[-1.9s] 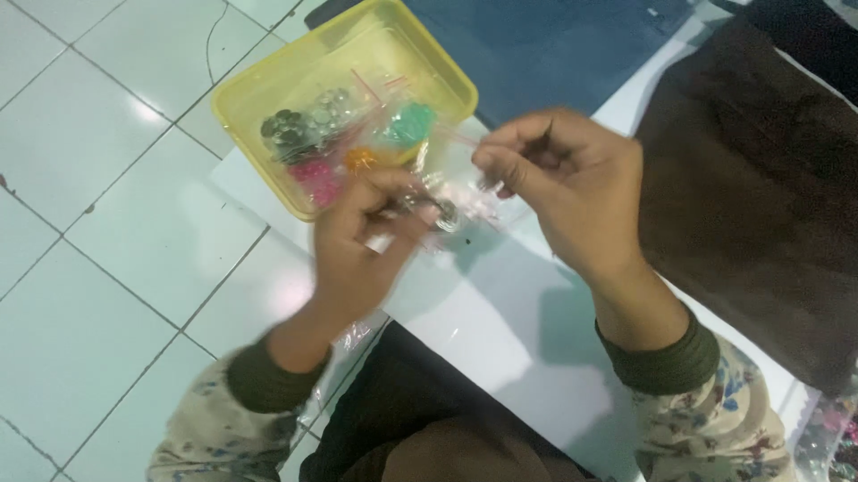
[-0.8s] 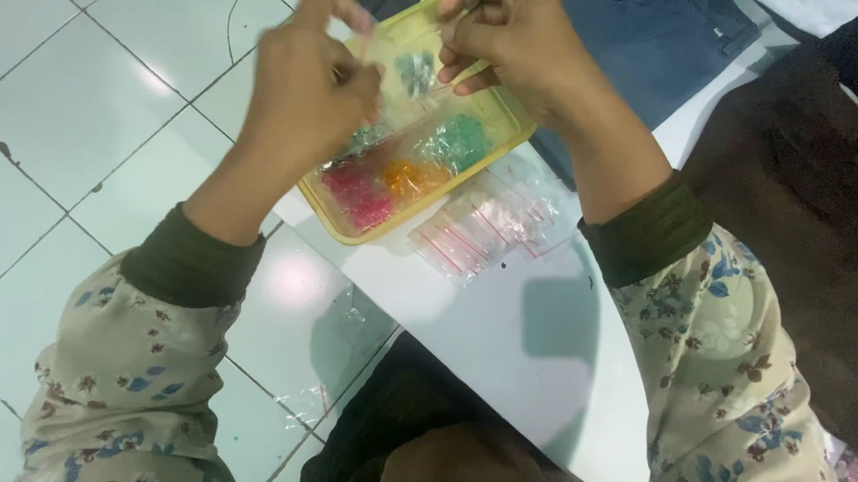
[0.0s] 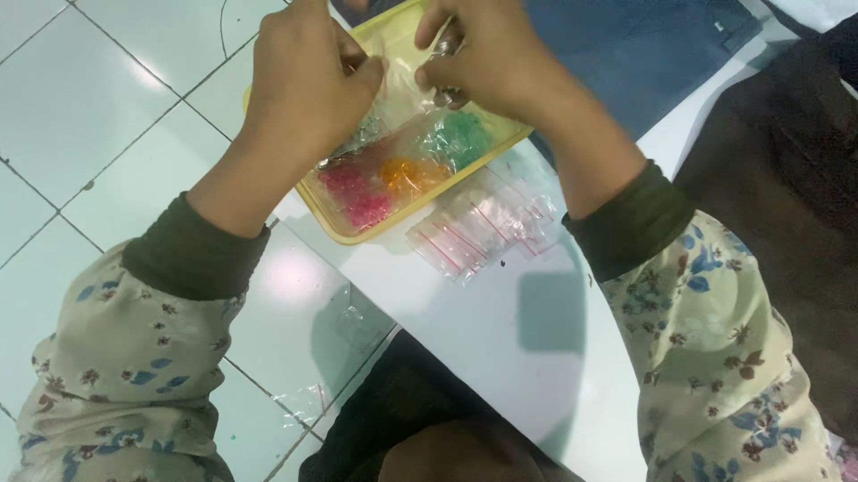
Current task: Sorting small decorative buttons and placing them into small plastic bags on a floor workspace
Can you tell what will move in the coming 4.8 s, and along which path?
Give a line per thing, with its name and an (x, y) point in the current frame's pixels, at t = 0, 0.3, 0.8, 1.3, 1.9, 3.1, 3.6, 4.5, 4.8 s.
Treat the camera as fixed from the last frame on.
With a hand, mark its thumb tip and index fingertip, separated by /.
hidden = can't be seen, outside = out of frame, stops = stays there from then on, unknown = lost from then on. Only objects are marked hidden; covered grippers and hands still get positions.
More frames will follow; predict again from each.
small zip bag of gray buttons: (413, 80) (412, 93) (404, 116) (487, 140) hidden hidden hidden hidden hidden
left hand: (370, 63)/(347, 59) (379, 107)/(399, 97) (364, 144)/(371, 145) (570, 262)/(590, 215) outside/(839, 480) outside outside outside outside
right hand: (417, 79)/(429, 48) (433, 67)/(416, 25) (454, 111)/(447, 125) (658, 232)/(637, 217) outside outside outside outside outside

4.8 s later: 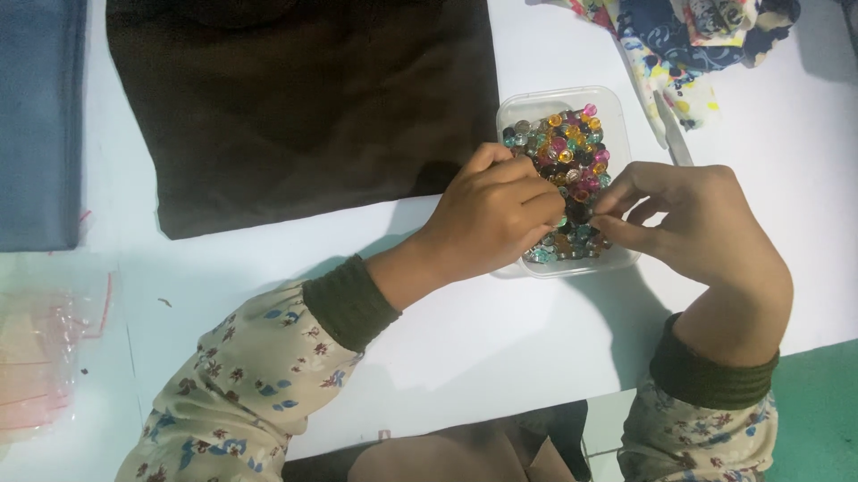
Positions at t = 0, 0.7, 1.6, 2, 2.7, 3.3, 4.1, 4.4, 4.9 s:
small black button: hidden hidden (492, 224) (329, 267) (298, 250) stops
small black button: hidden hidden hidden (351, 263) (308, 256) stops
left hand: (539, 194)/(538, 223) (539, 231)/(535, 237) (472, 227)/(470, 236) (308, 277)/(302, 281) (278, 266)/(263, 266) (467, 241)/(472, 233) (506, 155)/(513, 158) (509, 153)/(514, 169) (399, 229)/(403, 236)
right hand: (602, 224)/(602, 216) (600, 224)/(598, 215) (526, 215)/(532, 208) (353, 277)/(352, 267) (309, 260)/(310, 256) (572, 170)/(555, 160) (583, 188)/(572, 180) (580, 189)/(568, 185) (490, 203)/(491, 215)

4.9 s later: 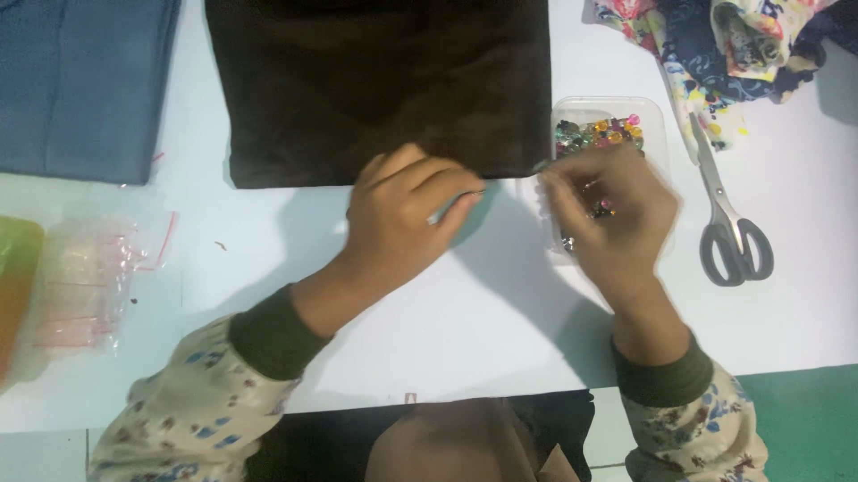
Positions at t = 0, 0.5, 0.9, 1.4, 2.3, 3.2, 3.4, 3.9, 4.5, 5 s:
small black button: (542, 166) (380, 227) (365, 223) hidden hidden hidden hidden hidden hidden hidden
small black button: hidden hidden hidden hidden hidden hidden hidden (541, 135) (375, 238) (368, 235)
left hand: (469, 186)/(474, 191) (341, 234)/(339, 233) (332, 233)/(333, 225) (358, 220)/(361, 211) (563, 125)/(576, 143) (579, 130)/(585, 136) (591, 115)/(584, 128) (439, 168)/(432, 178) (347, 251)/(345, 242) (344, 245)/(337, 232)
right hand: (554, 172)/(555, 181) (390, 228)/(389, 225) (376, 221)/(375, 216) (407, 207)/(400, 195) (617, 132)/(645, 150) (618, 138)/(607, 141) (612, 134)/(619, 134) (550, 148)/(554, 152) (369, 243)/(359, 235) (367, 240)/(355, 233)

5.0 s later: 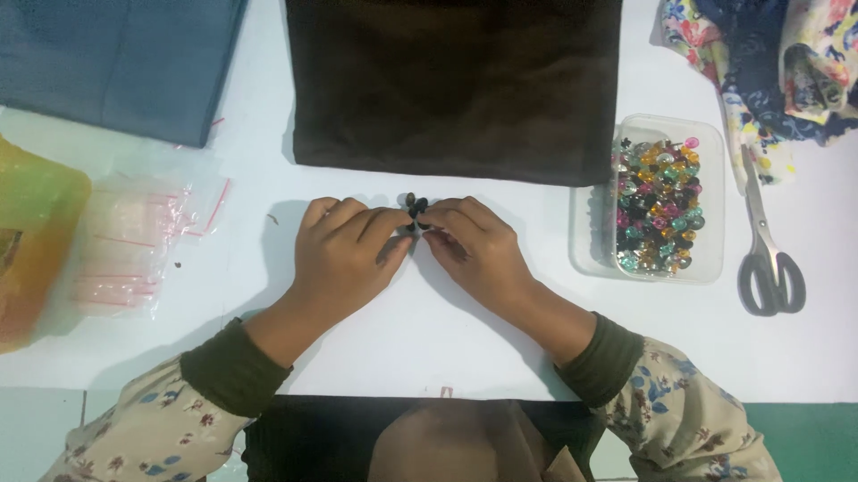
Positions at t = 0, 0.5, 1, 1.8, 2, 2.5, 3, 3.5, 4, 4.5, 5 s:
left hand: (405, 232)/(405, 218) (525, 225)/(535, 213) (647, 195)/(658, 208) (642, 181)/(682, 186) (636, 173)/(685, 184) (630, 181)/(660, 190) (639, 210)/(665, 179) (623, 180)/(664, 188) (636, 184)/(663, 178) (678, 176)/(694, 164) (676, 169)/(685, 139)
right hand: (429, 230)/(422, 222) (571, 177)/(565, 166) (732, 208)/(700, 184) (687, 225)/(665, 199) (701, 217)/(678, 194) (667, 216)/(660, 198) (657, 213)/(662, 202) (685, 213)/(671, 200) (668, 208)/(663, 202) (705, 179)/(708, 171) (696, 166)/(695, 161)

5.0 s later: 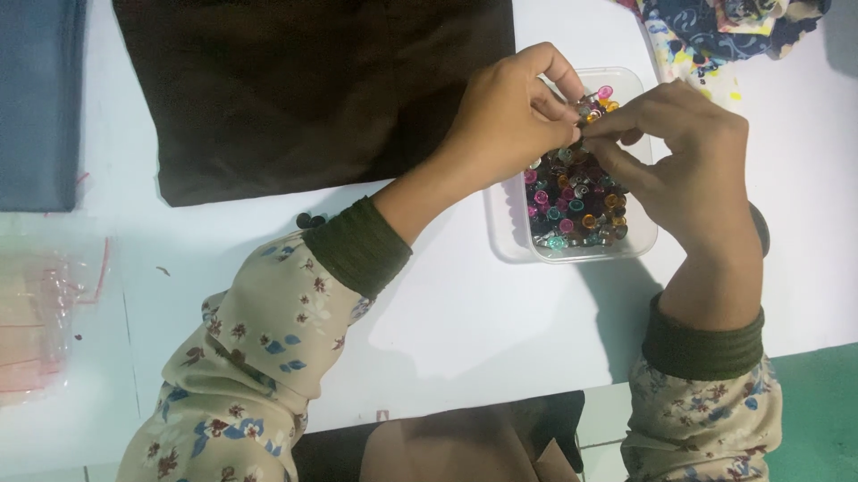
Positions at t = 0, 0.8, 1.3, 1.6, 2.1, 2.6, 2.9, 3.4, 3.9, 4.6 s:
clear zip bag with red seal: hidden hidden hidden hidden hidden hidden hidden outside outside (87, 310)
small black button: hidden (523, 159) (302, 251) (306, 276) stops
small black button: hidden hidden (335, 264) (318, 271) stops
left hand: (574, 139)/(573, 105) (499, 162)/(527, 151) (280, 275)/(270, 241) (288, 294)/(271, 263) (255, 286)/(231, 266) (11, 366)/outside outside outside outside (85, 295)/(68, 292)
right hand: (594, 133)/(587, 130) (557, 161)/(571, 142) (330, 269)/(326, 258) (323, 268)/(317, 266) (309, 250)/(315, 246) (104, 375)/(89, 373) (16, 391)/outside (8, 372)/outside outside (75, 299)/(41, 282)

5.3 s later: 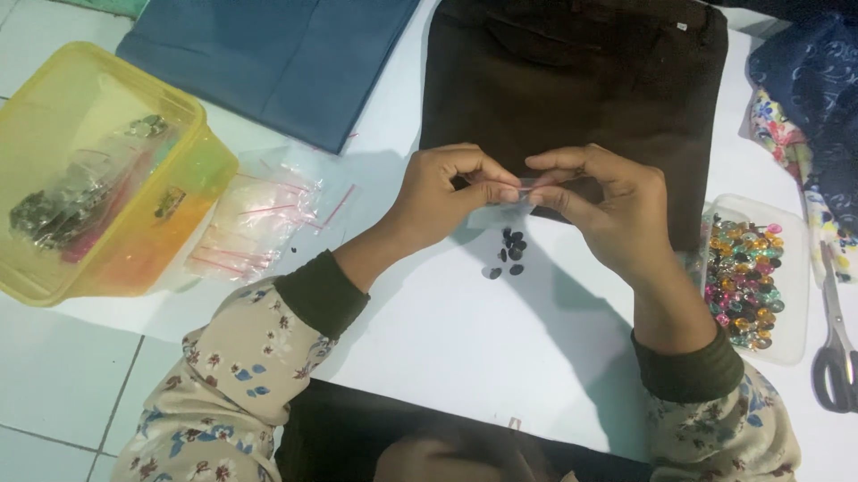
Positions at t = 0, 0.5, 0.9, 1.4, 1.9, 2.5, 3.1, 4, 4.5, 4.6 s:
clear zip bag with red seal: (515, 204) (505, 205) (507, 219) (498, 218) (490, 216) (484, 214) (474, 203) (473, 212) (484, 238) (483, 235)
small black button: (495, 273) (495, 273) (495, 273) (495, 273) (495, 273) (495, 273) hidden hidden (512, 243) (510, 241)
left hand: (520, 194)/(516, 186) (528, 224)/(474, 208) (538, 261)/(465, 221) (506, 247)/(504, 188) (505, 249)/(512, 190) (509, 252)/(518, 186) (488, 243)/(494, 174) (487, 252)/(500, 191) (508, 278)/(521, 212) (506, 274)/(519, 208)
right hand: (526, 194)/(531, 166) (515, 209)/(518, 191) (502, 245)/(514, 227) (513, 229)/(515, 221) (509, 241)/(503, 226) (503, 219)/(509, 224) (497, 275)/(487, 273) (511, 290)/(505, 291) (521, 245)/(523, 244) (520, 242)/(521, 239)

